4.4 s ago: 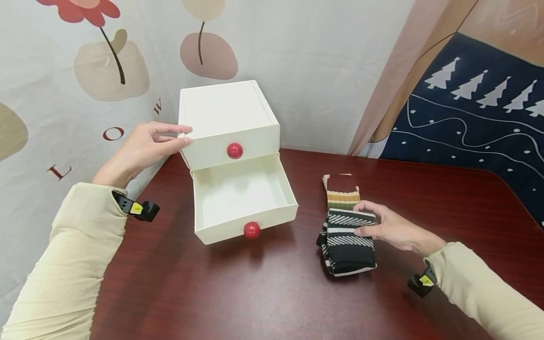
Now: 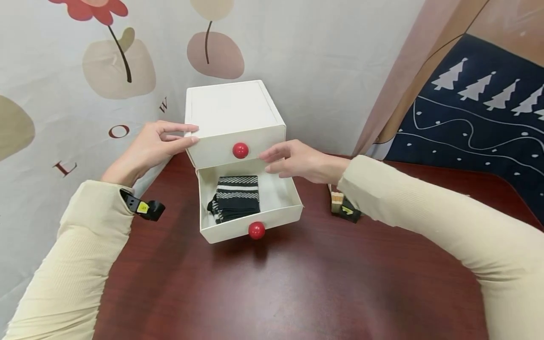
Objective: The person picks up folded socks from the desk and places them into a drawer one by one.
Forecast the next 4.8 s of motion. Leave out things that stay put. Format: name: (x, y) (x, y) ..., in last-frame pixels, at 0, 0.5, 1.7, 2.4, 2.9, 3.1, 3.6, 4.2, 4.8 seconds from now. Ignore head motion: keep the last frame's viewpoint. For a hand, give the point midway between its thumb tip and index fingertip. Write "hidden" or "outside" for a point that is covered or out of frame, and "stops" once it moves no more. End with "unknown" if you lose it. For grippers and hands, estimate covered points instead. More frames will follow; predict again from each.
white drawer with red knob: (252, 224) (252, 224) (253, 225) (246, 199) (242, 175) stops
white drawer with red knob: hidden hidden hidden hidden (245, 194) (245, 194) (246, 194) (245, 195) (252, 220)
right hand: (255, 165) (276, 188) (250, 236) (241, 204) (236, 175) (238, 175) (240, 196) (240, 196) (248, 225)

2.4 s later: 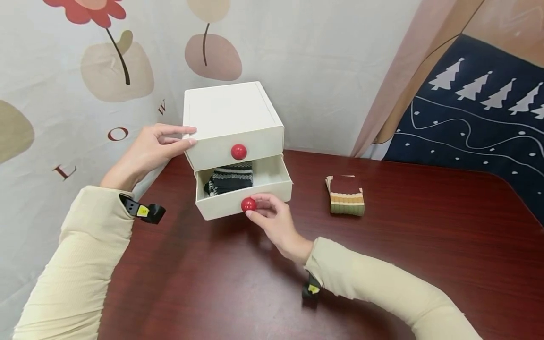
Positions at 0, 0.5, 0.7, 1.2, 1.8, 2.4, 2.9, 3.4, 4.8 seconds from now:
white drawer with red knob: (245, 200) (241, 176) stops
white drawer with red knob: hidden (243, 195) (243, 195) (245, 195) (244, 196) (251, 221) (257, 247) stops
right hand: (240, 206) (235, 176) (237, 176) (239, 197) (239, 197) (247, 226) (253, 254) (254, 259) (339, 173)

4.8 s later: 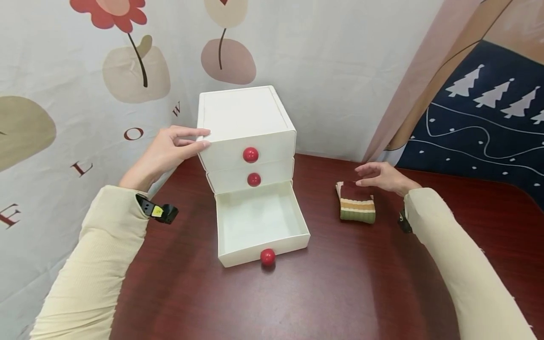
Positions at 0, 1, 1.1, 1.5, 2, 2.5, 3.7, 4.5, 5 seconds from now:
maroon, yellow and green folded socks: (356, 202) (356, 202) (356, 202) (356, 203) (356, 204) (353, 212) (306, 202) (267, 213) (258, 222)
right hand: (350, 178) (348, 186) (348, 186) (349, 188) (349, 190) (346, 195) (296, 184) (256, 195) (248, 210)

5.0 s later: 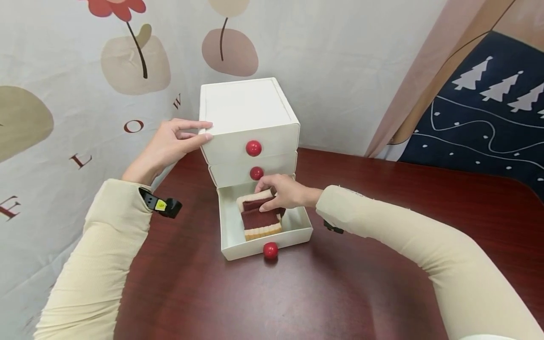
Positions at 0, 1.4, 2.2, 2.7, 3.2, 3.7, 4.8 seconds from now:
white drawer with red knob: (268, 245) (268, 245) (268, 245) (266, 244) (266, 242) (264, 223) (256, 192)
right hand: (251, 204) (254, 203) (272, 253) (265, 256) (262, 252) (259, 229) (250, 193)

